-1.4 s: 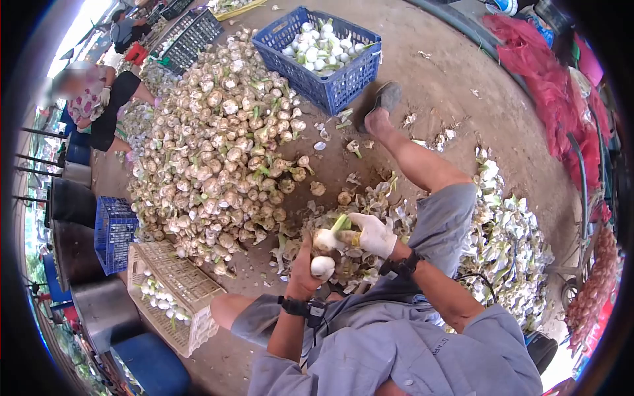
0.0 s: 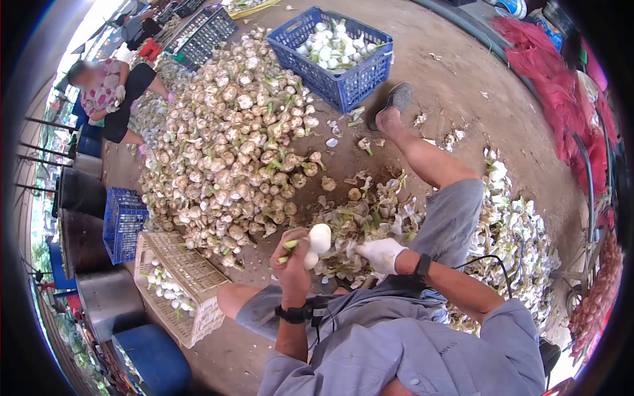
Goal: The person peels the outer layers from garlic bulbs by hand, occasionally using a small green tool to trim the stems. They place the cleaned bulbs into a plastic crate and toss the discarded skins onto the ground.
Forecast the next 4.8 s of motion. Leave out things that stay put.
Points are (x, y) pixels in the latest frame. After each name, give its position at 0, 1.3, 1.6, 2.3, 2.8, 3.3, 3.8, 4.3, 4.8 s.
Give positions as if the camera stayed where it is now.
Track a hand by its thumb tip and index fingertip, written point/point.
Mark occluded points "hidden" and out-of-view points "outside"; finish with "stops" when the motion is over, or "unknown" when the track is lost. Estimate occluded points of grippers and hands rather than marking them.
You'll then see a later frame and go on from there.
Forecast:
white garlic bulb: (310, 259) (307, 247) (304, 244) (306, 244) (308, 243) (310, 240) (309, 239) (316, 236) (299, 171)
white garlic bulb: (319, 238) (298, 221) (290, 222) (288, 222) (294, 224) (290, 224) (293, 221) (311, 221) (300, 147)
small yellow-handled knife: hidden (326, 257) (322, 290) (326, 267) (328, 255) (329, 255) (336, 237) (318, 260) (368, 218)
left hand: (305, 242)/(306, 234) (301, 238)/(296, 222) (292, 233)/(295, 225) (281, 235)/(290, 223) (282, 233)/(296, 224) (311, 232)/(304, 220) (298, 227)/(303, 221) (304, 227)/(306, 220) (282, 150)/(297, 144)
right hand: (368, 257)/(366, 253) (317, 254)/(320, 241) (310, 290)/(306, 282) (338, 220)/(339, 221) (320, 253)/(321, 236) (319, 253)/(329, 235) (321, 244)/(327, 233) (306, 261)/(304, 263) (367, 216)/(366, 213)

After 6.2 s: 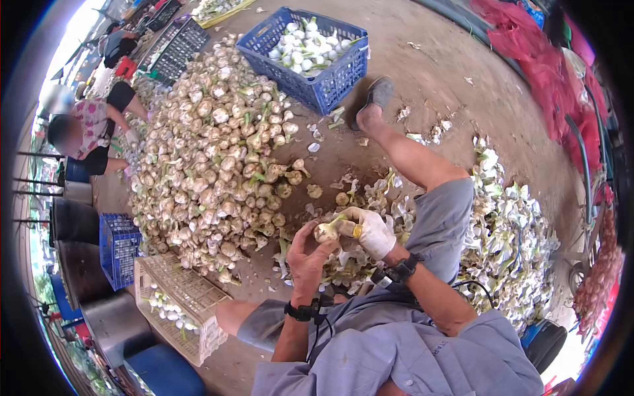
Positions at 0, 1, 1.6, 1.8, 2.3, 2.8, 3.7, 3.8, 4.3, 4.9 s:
garlic bulb with stem: (326, 233) (330, 257) (328, 255) (326, 250) (317, 254) (310, 257) (315, 253) (310, 252) (318, 251) (326, 274)
small yellow-handled knife: (349, 230) (353, 253) (349, 255) (350, 248) (351, 248) hidden hidden hidden hidden (354, 235)
left hand: (333, 243)/(316, 222) (310, 247)/(326, 247) (320, 247)/(335, 242) (323, 253)/(313, 238) (298, 253)/(319, 246) (308, 263)/(298, 249) (302, 254)/(304, 245) (297, 254)/(301, 243) (319, 256)/(314, 247) (327, 257)/(323, 248)
right hand: (338, 222)/(334, 225) (341, 253)/(343, 245) (340, 255)/(338, 238) (340, 250)/(336, 239) (344, 248)/(341, 236) (340, 241)/(340, 227) (335, 258)/(336, 254) (354, 223)/(357, 223) (335, 260)/(337, 255) (347, 228)/(329, 239)

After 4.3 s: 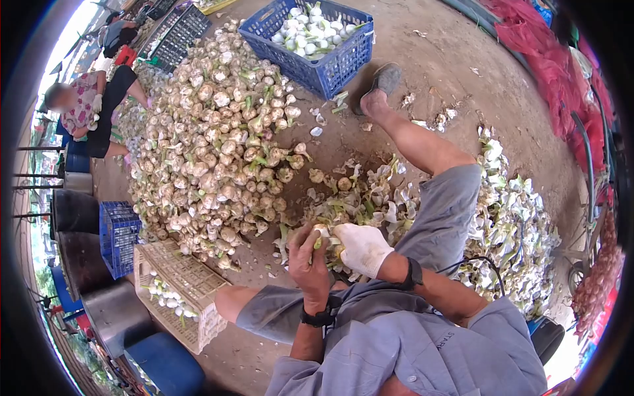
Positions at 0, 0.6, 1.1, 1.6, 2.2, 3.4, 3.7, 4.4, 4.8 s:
garlic bulb with stem: (320, 236) (328, 260) (334, 239) (331, 238) (328, 237) (322, 268) (314, 260) (320, 128) hidden
garlic bulb with stem: (344, 184) (344, 184) (344, 184) (345, 179) (339, 217) (333, 244) (319, 240) (327, 115) hidden
garlic bulb with stem: (316, 175) (316, 175) (316, 175) (316, 175) (316, 175) (316, 175) (316, 175) (316, 175) (330, 177)
small yellow-handled knife: hidden (357, 220) (352, 234) (369, 220) (356, 216) (361, 232) (358, 215) (350, 180) (346, 164)
left hand: (321, 240)/(316, 231) (329, 242)/(325, 232) (343, 227)/(341, 222) (346, 186)/(349, 176) (345, 230)/(335, 206) (321, 246)/(325, 239) (311, 242)/(313, 236) (305, 183)/(303, 178) (331, 178)/(326, 168)
right hand: (337, 245)/(340, 241) (350, 212)/(331, 223) (342, 228)/(336, 231) (360, 217)/(362, 214) (345, 208)/(348, 210) (347, 232)/(347, 228) (353, 231)/(355, 216) (342, 105)/(327, 107) (336, 158)/(343, 155)

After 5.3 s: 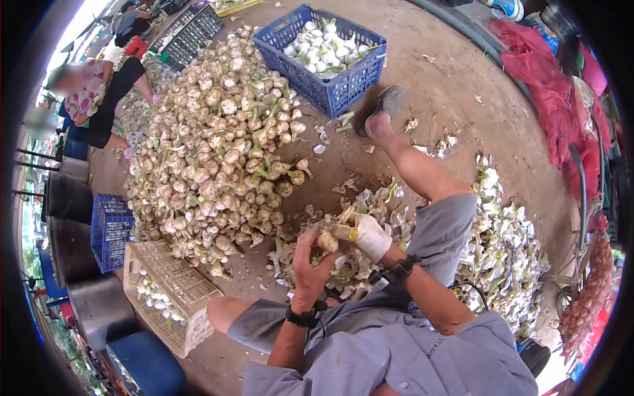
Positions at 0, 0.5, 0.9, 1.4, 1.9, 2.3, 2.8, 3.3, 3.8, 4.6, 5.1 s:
garlic bulb with stem: (327, 240) (327, 264) (331, 262) (327, 263) (327, 273) (328, 269) (330, 264) (315, 275) stops
small yellow-handled knife: (344, 233) (350, 259) (351, 257) (349, 264) (360, 261) (356, 262) (350, 264) (343, 265) hidden hidden hidden
left hand: (336, 253)/(319, 227) (330, 275)/(323, 253) (339, 276)/(321, 255) (312, 263)/(332, 260) (306, 268)/(321, 254) (323, 280)/(312, 259) (321, 280)/(312, 263) (313, 279)/(303, 267) (322, 282)/(314, 274) (325, 282)/(318, 276) (312, 280)/(309, 273)
right hand: (332, 229)/(334, 229) (338, 260)/(337, 252) (341, 261)/(337, 247) (340, 263)/(341, 256) (346, 266)/(339, 259) (350, 253)/(347, 245) (336, 271)/(329, 256) (336, 266)/(336, 250) (338, 260)/(338, 255) (340, 264)/(340, 261) (339, 261)/(339, 252)

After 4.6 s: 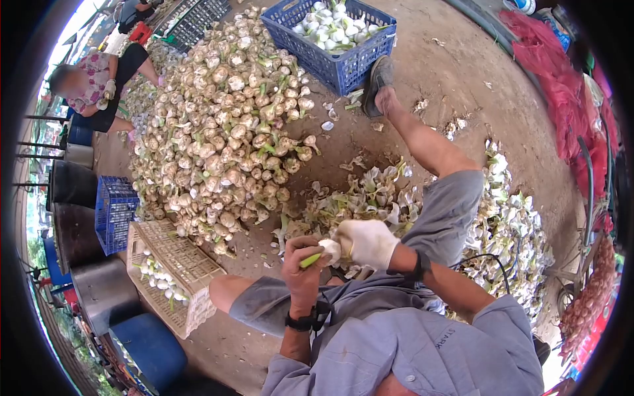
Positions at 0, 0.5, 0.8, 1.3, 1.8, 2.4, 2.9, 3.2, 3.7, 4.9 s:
garlic bulb with stem: (329, 251) (325, 250) (315, 248) (306, 142) (315, 174) (301, 276) (309, 309) (296, 297) (256, 307) (303, 148)
garlic bulb with stem: (310, 141) (310, 141) (310, 141) (310, 133) (326, 157) (310, 258) (308, 290) (297, 278) (254, 290) (312, 130)
small yellow-handled knife: hidden hidden (350, 252) (354, 215) (356, 185) (332, 248) (335, 285) (325, 269) hidden hidden
left hand: (331, 256)/(323, 249) (318, 252)/(314, 245) (302, 243)/(304, 236) (311, 140)/(309, 135) (326, 161)/(324, 156) (324, 265)/(300, 240) (306, 289)/(312, 278) (297, 277)/(297, 264) (254, 291)/(250, 283) (296, 184)/(289, 174)
right hand: (346, 238)/(346, 235) (346, 234)/(346, 225) (343, 249)/(335, 231) (346, 227)/(349, 220) (348, 178)/(352, 171) (316, 249)/(317, 239) (321, 289)/(324, 270) (311, 271)/(315, 261) (288, 264)/(292, 248) (324, 120)/(308, 127)

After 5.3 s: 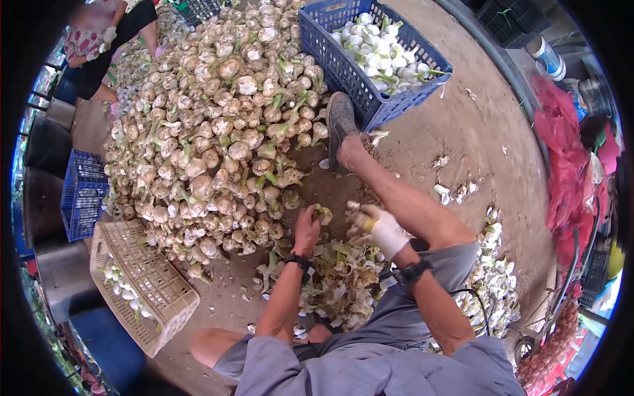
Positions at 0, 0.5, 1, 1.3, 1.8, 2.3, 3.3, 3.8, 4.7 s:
garlic bulb with stem: (322, 215) (308, 291) (302, 317) (301, 319) (293, 309) (235, 287) (275, 352) (295, 362) (291, 354)
small yellow-handled knife: (363, 222) (326, 292) (324, 323) (324, 330) hidden hidden (307, 326) (320, 331) (331, 328)
left hand: (322, 217)/(319, 207) (316, 309)/(290, 282) (284, 324)/(300, 311) (294, 328)/(293, 314) (280, 313)/(286, 304) (210, 272)/(223, 269) (294, 351)/(265, 328) (294, 354)/(294, 337) (292, 347)/(286, 326)
right hand: (355, 215)/(353, 208) (313, 290)/(315, 282) (314, 325)/(312, 314) (316, 329)/(315, 315) (319, 307)/(318, 300) (335, 319)/(331, 307) (294, 333)/(299, 319) (309, 333)/(310, 320) (319, 329)/(317, 316)

